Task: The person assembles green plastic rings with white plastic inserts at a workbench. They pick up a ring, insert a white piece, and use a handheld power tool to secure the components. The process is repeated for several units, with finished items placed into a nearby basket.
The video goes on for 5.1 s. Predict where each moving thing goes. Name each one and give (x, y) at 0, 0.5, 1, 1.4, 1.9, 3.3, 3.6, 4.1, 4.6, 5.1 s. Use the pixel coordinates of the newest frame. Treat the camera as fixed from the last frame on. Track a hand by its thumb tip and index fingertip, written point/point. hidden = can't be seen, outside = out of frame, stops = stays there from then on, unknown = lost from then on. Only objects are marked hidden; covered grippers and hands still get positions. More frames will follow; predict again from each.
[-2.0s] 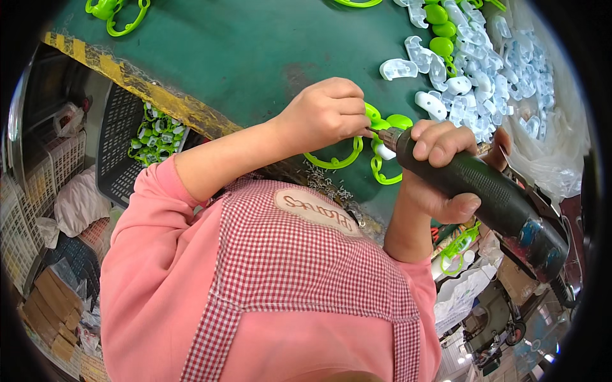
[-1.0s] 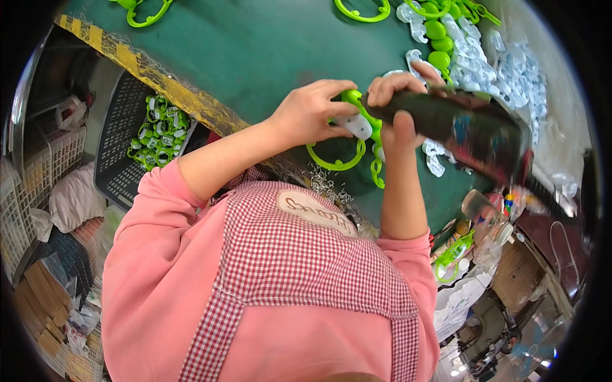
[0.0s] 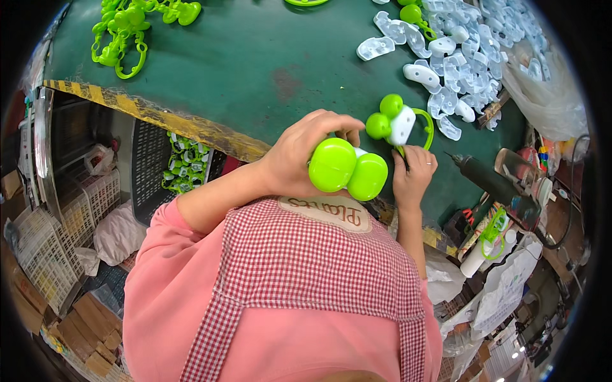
green and white ring toy: (346, 167) (339, 195) (255, 193) (259, 197) (158, 200) hidden hidden hidden hidden hidden
green and white ring toy: (402, 124) (382, 140) (246, 136) (254, 143) (155, 164) hidden hidden hidden hidden hidden
green plastic ring with two knobs: hidden hidden hidden hidden hidden (357, 84) (342, 105) (334, 103) (336, 103) (327, 108)
white plastic cover with holes: (376, 48) (376, 48) (376, 48) (376, 48) (376, 48) (376, 48) (376, 48) (365, 66) (371, 69) (371, 69)
left hand: (346, 190)/(359, 134) (335, 215)/(353, 177) (255, 200)/(250, 170) (254, 200)/(248, 184) (160, 214)/(152, 178) (341, 78)/(341, 49) (324, 80)/(336, 89) (314, 73)/(324, 82) (318, 74)/(326, 74) (301, 82)/(311, 76)
right hand: (392, 153)/(404, 142) (350, 157)/(354, 142) (254, 151)/(247, 141) (256, 147)/(245, 134) (266, 132)/(248, 117) (359, 87)/(363, 72) (377, 93)/(371, 94) (371, 78)/(375, 60) (418, 49)/(421, 39) (382, 120)/(382, 104)

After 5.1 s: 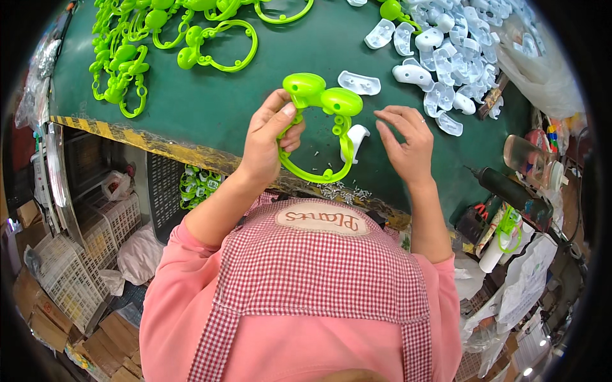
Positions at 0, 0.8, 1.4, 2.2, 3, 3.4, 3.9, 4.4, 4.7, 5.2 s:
green plastic ring with two knobs: (318, 126) (362, 139) (328, 124) (321, 132) (326, 128) (309, 128) (277, 115) (265, 113) stops
green plastic ring with two knobs: (219, 46) (219, 46) (219, 46) (219, 46) (219, 46) (219, 46) (217, 42) (322, 80) (326, 97) (348, 121)
white plastic cover with holes: (360, 83) (360, 83) (360, 83) (373, 94) (328, 127) (310, 125) (277, 104) (269, 102) stops
white plastic shell insert: (355, 142) (351, 129) (327, 121) (322, 122) hidden hidden hidden hidden hidden hidden
white plastic shell insert: (380, 34) (380, 34) (380, 34) (380, 34) (380, 34) (380, 34) (380, 34) (380, 34) (378, 33) (358, 108)
left hand: (289, 105)/(299, 97) (339, 116)/(346, 107) (305, 114)/(318, 111) (303, 109)/(311, 108) (322, 119)/(325, 106) (305, 120)/(309, 109) (214, 55)/(179, 56) (303, 83)/(290, 58) (305, 80)/(312, 72) (328, 94)/(333, 90)
right hand: (379, 128)/(376, 112) (360, 122)/(371, 104) (347, 126)/(344, 109) (371, 106)/(381, 86) (341, 139)/(345, 114) (326, 123)/(335, 91) (292, 99)/(305, 84) (343, 99)/(333, 79) (377, 47)/(378, 37) (381, 106)/(388, 87)

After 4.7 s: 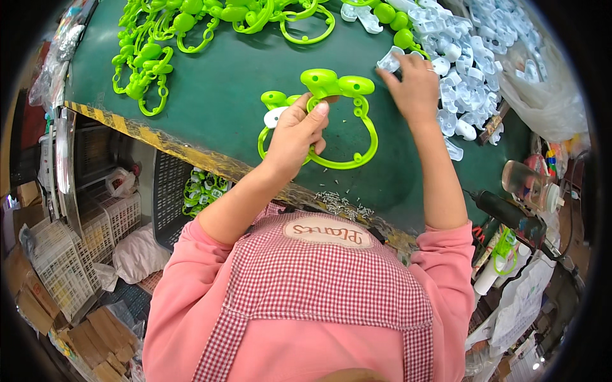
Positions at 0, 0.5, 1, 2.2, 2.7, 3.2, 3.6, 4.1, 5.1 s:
black electric screwdriver: (508, 215) (508, 215) (508, 215) (508, 215) (508, 215) (508, 215) (508, 215) (473, 232) (456, 241)
green plastic ring with two knobs: (339, 117) (358, 141) (375, 144) (375, 151) (384, 152) (342, 134) (363, 148) (370, 156) (371, 156)
white plastic shell insert: (390, 60) (367, 130) (379, 140) hidden hidden hidden hidden hidden hidden
white plastic cover with holes: (419, 102) (419, 102) (419, 102) (379, 151) (387, 159) (342, 125) (368, 141) (374, 147) (375, 149)
left hand: (322, 100)/(328, 93) (342, 114)/(346, 111) (366, 129)/(362, 112) (378, 148)/(369, 125) (384, 159)/(381, 130) (312, 160)/(316, 106) (350, 153)/(369, 142) (364, 165)/(376, 155) (370, 203)/(379, 190)
right hand: (388, 73)/(389, 64) (388, 129)/(396, 112) (403, 152)/(392, 132) (383, 165)/(405, 142) (397, 166)/(414, 128) (345, 124)/(363, 106) (472, 195)/(492, 193) (463, 240)/(487, 187) (452, 279)/(485, 195)

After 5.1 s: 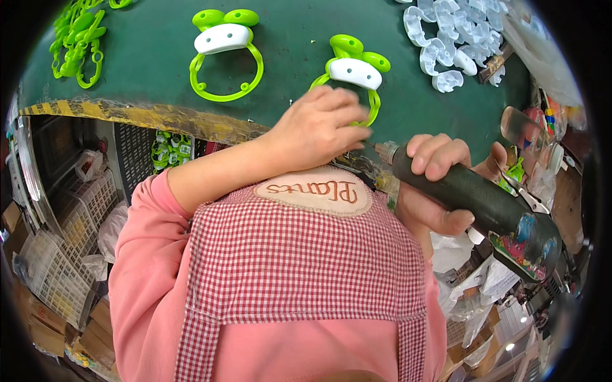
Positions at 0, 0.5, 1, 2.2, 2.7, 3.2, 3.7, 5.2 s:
black electric screwdriver: (473, 199) (485, 121) (466, 164) (452, 92) (477, 181) (506, 177) (508, 102) (472, 185)
white plastic cover with holes: (355, 74) (367, 78) (364, 73) (352, 77) (359, 72) (359, 72) (367, 79) (362, 72)
left hand: (353, 141)/(363, 125) (355, 86)/(364, 70) (356, 89)/(364, 71) (353, 80)/(359, 62) (356, 132)/(359, 121) (368, 127)/(368, 117) (363, 88)/(365, 66) (343, 148)/(345, 137)
right hand: (470, 251)/(509, 143) (440, 133)/(475, 51) (450, 206)/(472, 84) (403, 114)/(433, 11) (467, 204)/(480, 119) (501, 248)/(524, 114) (471, 104)/(486, 34) (462, 249)/(484, 115)

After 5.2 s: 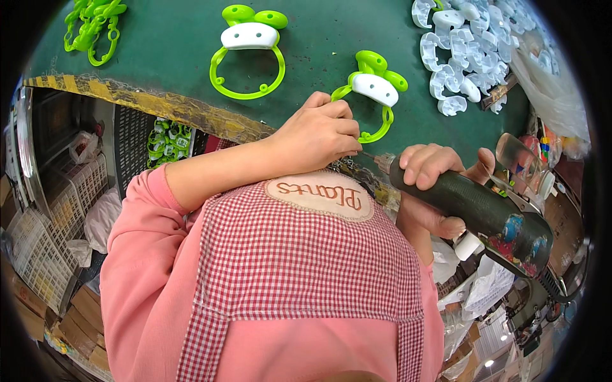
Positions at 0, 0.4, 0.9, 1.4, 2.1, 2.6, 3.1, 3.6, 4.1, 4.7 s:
black electric screwdriver: (471, 202) (488, 189) (507, 115) (510, 130) (514, 136) (488, 94) (497, 177) (469, 206) (468, 202) (489, 153)
green plastic ring with two knobs: (249, 51) (249, 51) (249, 51) (249, 51) (249, 51) (249, 51) (249, 51) (249, 51) (249, 51) (333, 89)
white plastic cover with holes: (250, 36) (250, 36) (250, 36) (250, 36) (250, 36) (250, 36) (250, 36) (250, 36) (250, 36) (341, 76)
left hand: (349, 158)/(352, 148) (361, 131)/(375, 109) (368, 98)/(374, 80) (378, 88)/(374, 73) (374, 91)/(378, 72) (370, 101)/(378, 81) (373, 98)/(381, 76) (346, 158)/(347, 146) (334, 141)/(335, 130) (325, 82)/(328, 59)
right hand: (457, 258)/(485, 142) (479, 244)/(515, 124) (474, 124)/(501, 39) (515, 210)/(539, 81) (516, 208)/(533, 74) (436, 85)/(458, 25) (486, 214)/(496, 97) (455, 260)/(487, 137) (440, 262)/(486, 114) (477, 212)/(515, 70)

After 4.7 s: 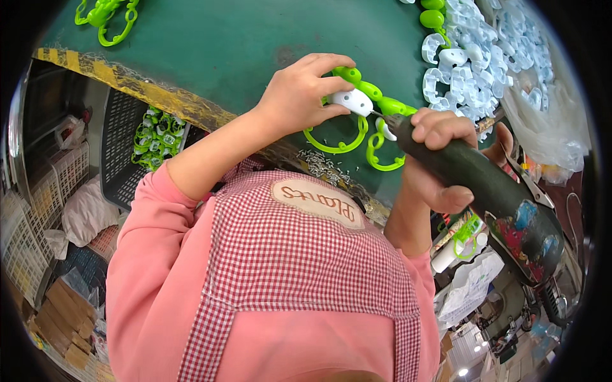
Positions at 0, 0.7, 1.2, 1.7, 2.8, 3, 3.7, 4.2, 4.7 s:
black electric screwdriver: (478, 186) (463, 148) (458, 180) (470, 166) (445, 200) (456, 208) (479, 191) (487, 159) (485, 141)
white plastic cover with holes: (352, 100) (352, 102) (350, 99) (352, 102) (359, 101) (359, 101) (359, 101) (362, 104) (364, 106)
left hand: (335, 102)/(343, 82) (342, 109)/(348, 87) (334, 152)/(337, 137) (341, 109)/(346, 89) (333, 150)/(339, 142) (340, 163)/(343, 152) (361, 140)/(365, 126) (352, 110)/(362, 97) (354, 110)/(364, 99)
right hand: (466, 230)/(508, 123) (452, 188)/(479, 82) (450, 233)/(469, 113) (451, 220)/(495, 98) (433, 228)/(450, 139) (449, 257)/(476, 152) (482, 247)/(512, 145) (467, 166)/(493, 90) (469, 154)/(485, 84)

